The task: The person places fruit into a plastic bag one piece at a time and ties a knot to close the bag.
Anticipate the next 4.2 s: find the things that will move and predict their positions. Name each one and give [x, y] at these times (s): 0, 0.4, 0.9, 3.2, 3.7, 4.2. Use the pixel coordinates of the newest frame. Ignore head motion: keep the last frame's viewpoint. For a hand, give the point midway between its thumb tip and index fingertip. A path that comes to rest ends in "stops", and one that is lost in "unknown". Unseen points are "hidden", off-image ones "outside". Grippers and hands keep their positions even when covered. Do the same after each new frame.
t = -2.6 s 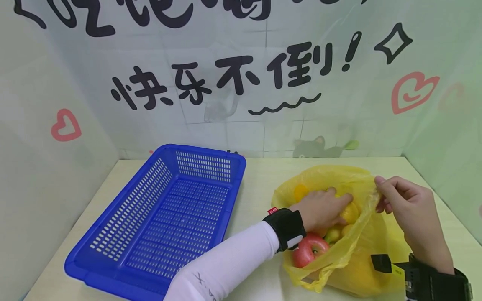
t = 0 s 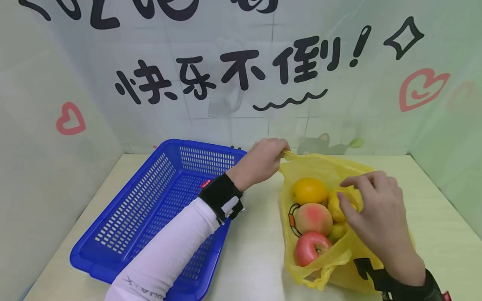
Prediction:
yellow plastic bag with duck print: [340, 226] [349, 223] [349, 222] [316, 251] [310, 247] [303, 244]
left hand: [283, 154] [284, 161] [278, 162] [200, 158] [197, 157] [196, 157]
right hand: [332, 193] [283, 249] [306, 284] [408, 157] [367, 182] [337, 215]

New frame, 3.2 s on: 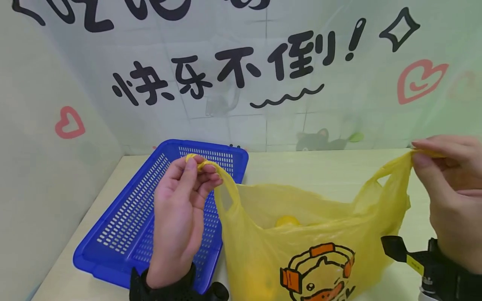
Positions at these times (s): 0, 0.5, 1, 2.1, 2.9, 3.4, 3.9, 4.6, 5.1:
yellow plastic bag with duck print: [310, 247] [306, 242] [300, 240] [301, 242] [307, 240] [313, 229] [318, 234] [305, 235] [301, 240]
left hand: [195, 158] [193, 156] [191, 157] [239, 210] [237, 187] [244, 173] [272, 174] [283, 171] [304, 176]
right hand: [402, 151] [363, 177] [334, 210] [347, 187] [356, 181] [351, 177] [360, 180] [320, 180] unknown

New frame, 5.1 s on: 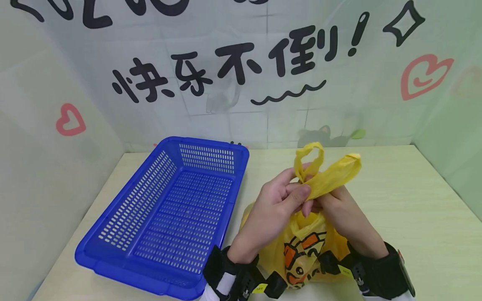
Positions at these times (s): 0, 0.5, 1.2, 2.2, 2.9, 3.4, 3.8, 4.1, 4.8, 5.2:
yellow plastic bag with duck print: [301, 238] [300, 238] [302, 235] [299, 234] [302, 236] [302, 237] [307, 239] [306, 239] [310, 241] [313, 241]
left hand: [305, 174] [302, 184] [288, 177] [289, 178] [293, 177] [301, 184] [302, 183] [299, 191] [299, 197] [302, 197]

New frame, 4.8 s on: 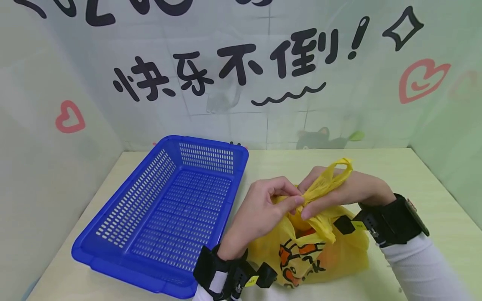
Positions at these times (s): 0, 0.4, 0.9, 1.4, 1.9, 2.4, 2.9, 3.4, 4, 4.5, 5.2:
yellow plastic bag with duck print: [307, 241] [310, 241] [307, 239] [303, 235] stops
left hand: [298, 197] [300, 197] [289, 181] [280, 183] [284, 187] [299, 177] [295, 169] [280, 168] [269, 166] [268, 166] [260, 180]
right hand: [297, 210] [297, 213] [297, 196] [303, 186] [301, 183] [303, 186] [303, 191] [312, 183] [330, 197] [339, 200] [345, 210]

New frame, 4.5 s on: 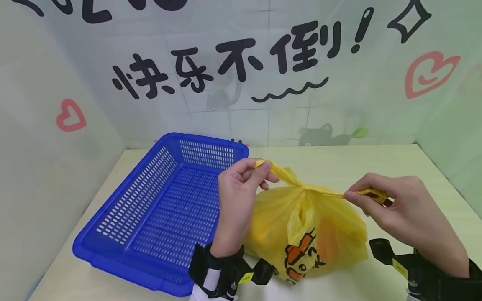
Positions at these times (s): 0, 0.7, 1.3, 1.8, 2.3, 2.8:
left hand: [267, 165] [259, 179] [246, 190] [230, 216] [231, 224] [227, 227]
right hand: [340, 200] [346, 210] [349, 209] [351, 206] [351, 201] [353, 205]

